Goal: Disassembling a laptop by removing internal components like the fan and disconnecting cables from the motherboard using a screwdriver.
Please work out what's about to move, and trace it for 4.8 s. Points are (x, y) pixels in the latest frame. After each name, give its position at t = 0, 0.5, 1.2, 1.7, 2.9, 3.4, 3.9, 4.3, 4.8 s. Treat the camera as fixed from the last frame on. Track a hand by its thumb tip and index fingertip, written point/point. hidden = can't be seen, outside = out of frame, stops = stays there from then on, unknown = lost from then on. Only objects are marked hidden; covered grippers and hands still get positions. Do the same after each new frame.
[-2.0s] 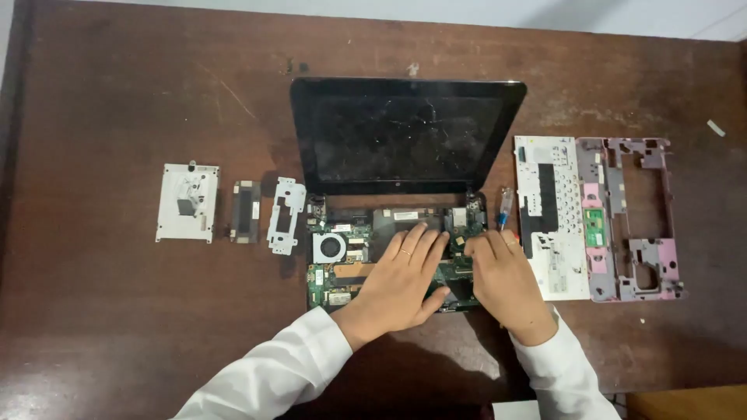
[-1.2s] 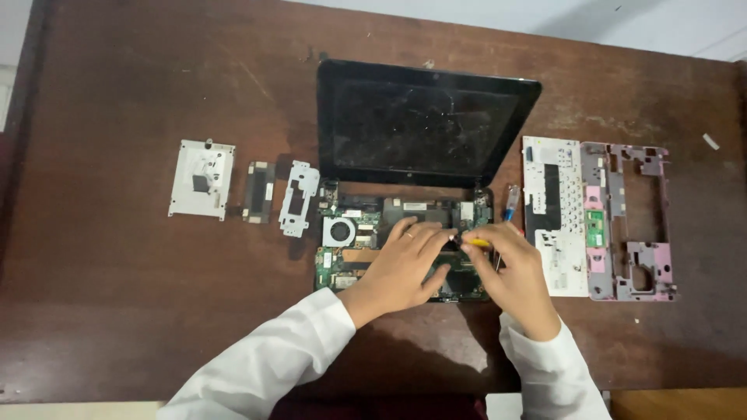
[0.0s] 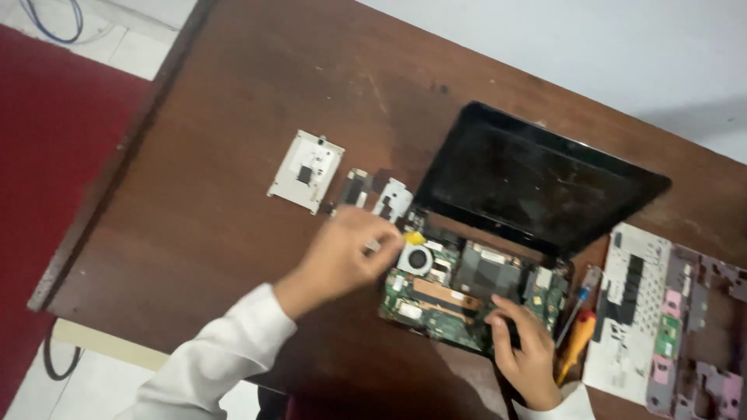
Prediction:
yellow coin-cell battery with wires: (413, 238) (306, 159) stops
orange screwdriver with red cap: (579, 338) (579, 338) (579, 338) hidden (573, 324) (587, 319) stops
left hand: (402, 240)/(393, 249) (287, 158)/(285, 160) (285, 161)/(284, 165) (414, 249)/(418, 245) (407, 271)/(398, 276) (404, 302)/(411, 271) (383, 272)/(397, 282) (383, 264)/(397, 280) (389, 268)/(404, 280)
right hand: (498, 321)/(494, 298) (483, 315)/(483, 311) (469, 323)/(466, 312) (556, 310)/(555, 301) (570, 328)/(589, 299) (589, 318)/(614, 300) stops

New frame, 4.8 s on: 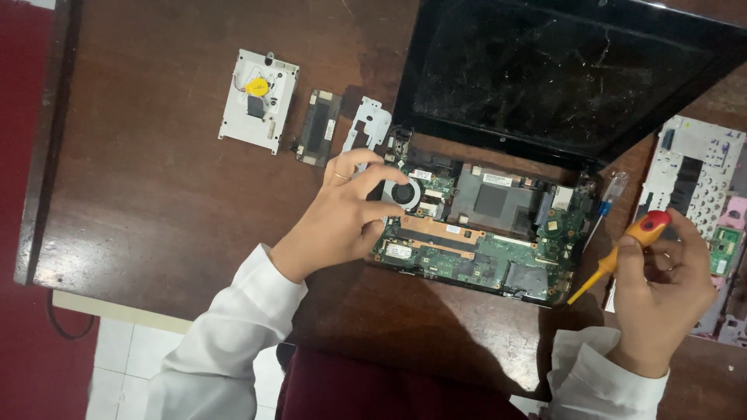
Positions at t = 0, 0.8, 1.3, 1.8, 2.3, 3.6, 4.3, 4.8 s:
orange screwdriver with red cap: (628, 244) (642, 244) (646, 243) (637, 239) (652, 246) (434, 177) (413, 157) (410, 165)
left hand: (377, 209)/(396, 221) (392, 236)/(405, 235) (394, 218)/(386, 223) (401, 237)/(398, 234) (431, 266)/(397, 219) (427, 254)/(401, 191) (426, 256)/(397, 197) (400, 220)/(394, 213)
right hand: (631, 241)/(667, 214) (644, 236)/(686, 216) (650, 241)/(694, 215) (639, 236)/(679, 214) (658, 239)/(706, 220) (440, 189)/(456, 171) (410, 171)/(439, 135) (408, 175)/(420, 151)

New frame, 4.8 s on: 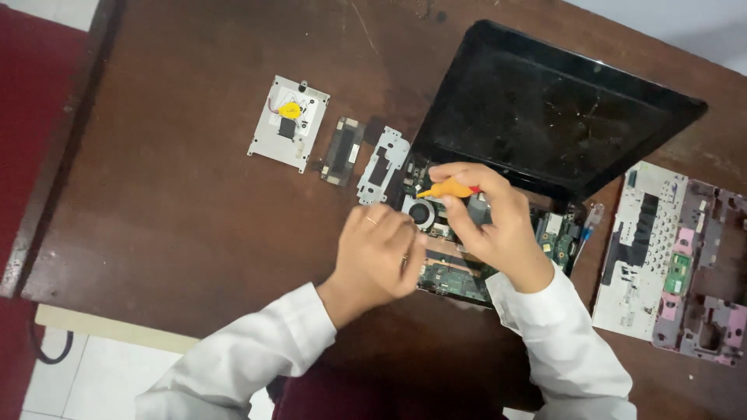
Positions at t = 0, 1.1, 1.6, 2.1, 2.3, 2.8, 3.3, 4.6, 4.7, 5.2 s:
orange screwdriver with red cap: (449, 189) (455, 206) (434, 205) (435, 207) (438, 223) (445, 213) (440, 212) (446, 213) (442, 219) (438, 219)
left hand: (424, 239)/(415, 233) (432, 218)/(435, 190) (436, 217)/(440, 192) (431, 215)/(442, 200) (437, 222)/(435, 201) (431, 217)/(430, 216) (439, 227)/(424, 210) (431, 216)/(445, 202) (432, 220)/(435, 211) (429, 218)/(427, 210)
right hand: (441, 198)/(456, 178) (476, 211)/(449, 193) (441, 217)/(427, 190) (446, 218)/(436, 196) (444, 238)/(433, 213) (466, 231)/(446, 195) (439, 233)/(422, 220) (455, 227)/(440, 192) (448, 236)/(429, 210) (429, 243)/(414, 224)

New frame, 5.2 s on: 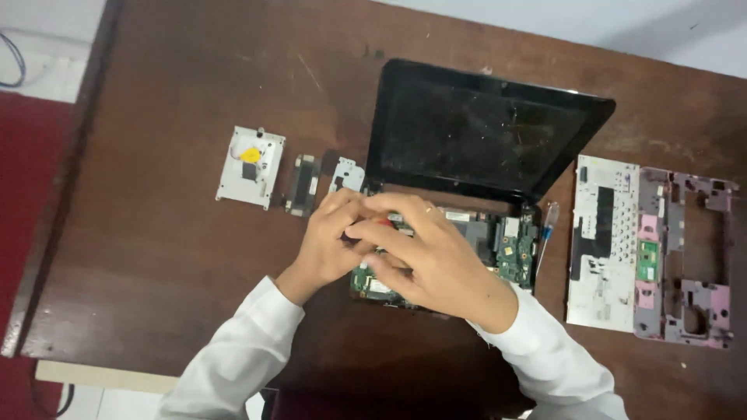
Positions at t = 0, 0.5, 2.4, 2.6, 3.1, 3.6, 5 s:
orange screwdriver with red cap: (383, 224) (387, 205) (388, 203) (384, 205) (382, 196) (390, 192) (416, 202)
left hand: (380, 224)/(379, 218) (66, 354)/(80, 358) (335, 191)/(352, 174) (373, 206)/(395, 197) (367, 225)/(365, 205) (360, 225)/(363, 208) (373, 228)/(369, 206)
right hand: (371, 246)/(352, 229) (391, 221)/(360, 216) (393, 210)/(375, 194) (386, 210)/(374, 195) (391, 204)/(383, 180) (406, 197)/(394, 175) (455, 185)/(450, 225)

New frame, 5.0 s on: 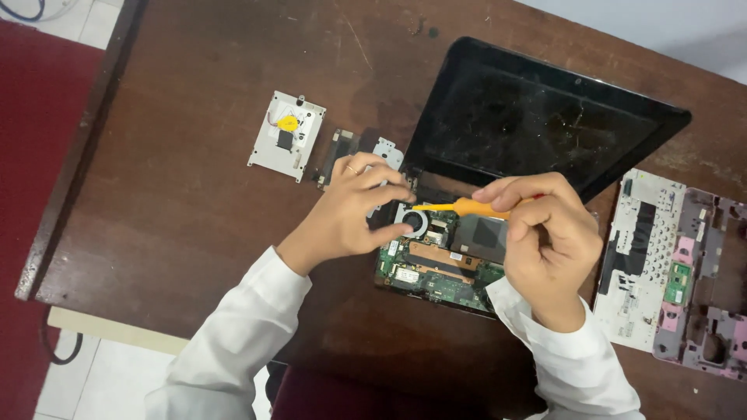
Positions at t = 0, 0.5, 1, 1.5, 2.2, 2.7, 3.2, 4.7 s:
orange screwdriver with red cap: (474, 208) (468, 223) (448, 219) (455, 215) (488, 238) (501, 235) (485, 230) (482, 270)
left hand: (413, 226)/(411, 203) (337, 190)/(342, 195) (308, 208)/(299, 216) (358, 215)/(322, 213) (403, 247)/(406, 238) (403, 241)/(410, 237) (408, 253)/(417, 237) (410, 252)/(422, 239)
right hand: (520, 196)/(509, 238) (509, 210)/(499, 242) (486, 216)/(473, 243) (470, 228)/(445, 214) (479, 250)/(516, 226) (493, 244)/(531, 227) (476, 243)/(510, 222) (476, 280)/(511, 286)

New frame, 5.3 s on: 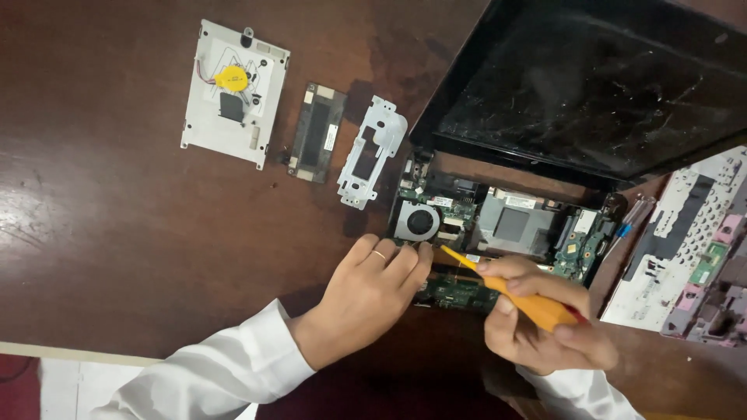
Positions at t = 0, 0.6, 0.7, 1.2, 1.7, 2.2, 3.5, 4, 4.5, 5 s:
orange screwdriver with red cap: (523, 297) (496, 301) (483, 298) (466, 296) (476, 282) (497, 283) (505, 272) (462, 275) (468, 276) (483, 274)
left hand: (416, 263)/(427, 245) (421, 264)/(429, 246) (423, 266)/(429, 249) (422, 288)/(424, 250) (418, 288)/(431, 252) (415, 281)/(436, 247) (415, 279)/(440, 249) (415, 279)/(440, 249) (420, 283)/(438, 249) (425, 292)/(435, 246)
right hand: (505, 298)/(562, 320) (476, 300)/(506, 308) (466, 295)/(490, 289) (436, 291)/(490, 289) (479, 312)/(476, 316) (528, 310)/(512, 284) (524, 298)/(537, 265) (474, 316)/(479, 259) (476, 313)/(482, 288) (504, 292)/(501, 267)

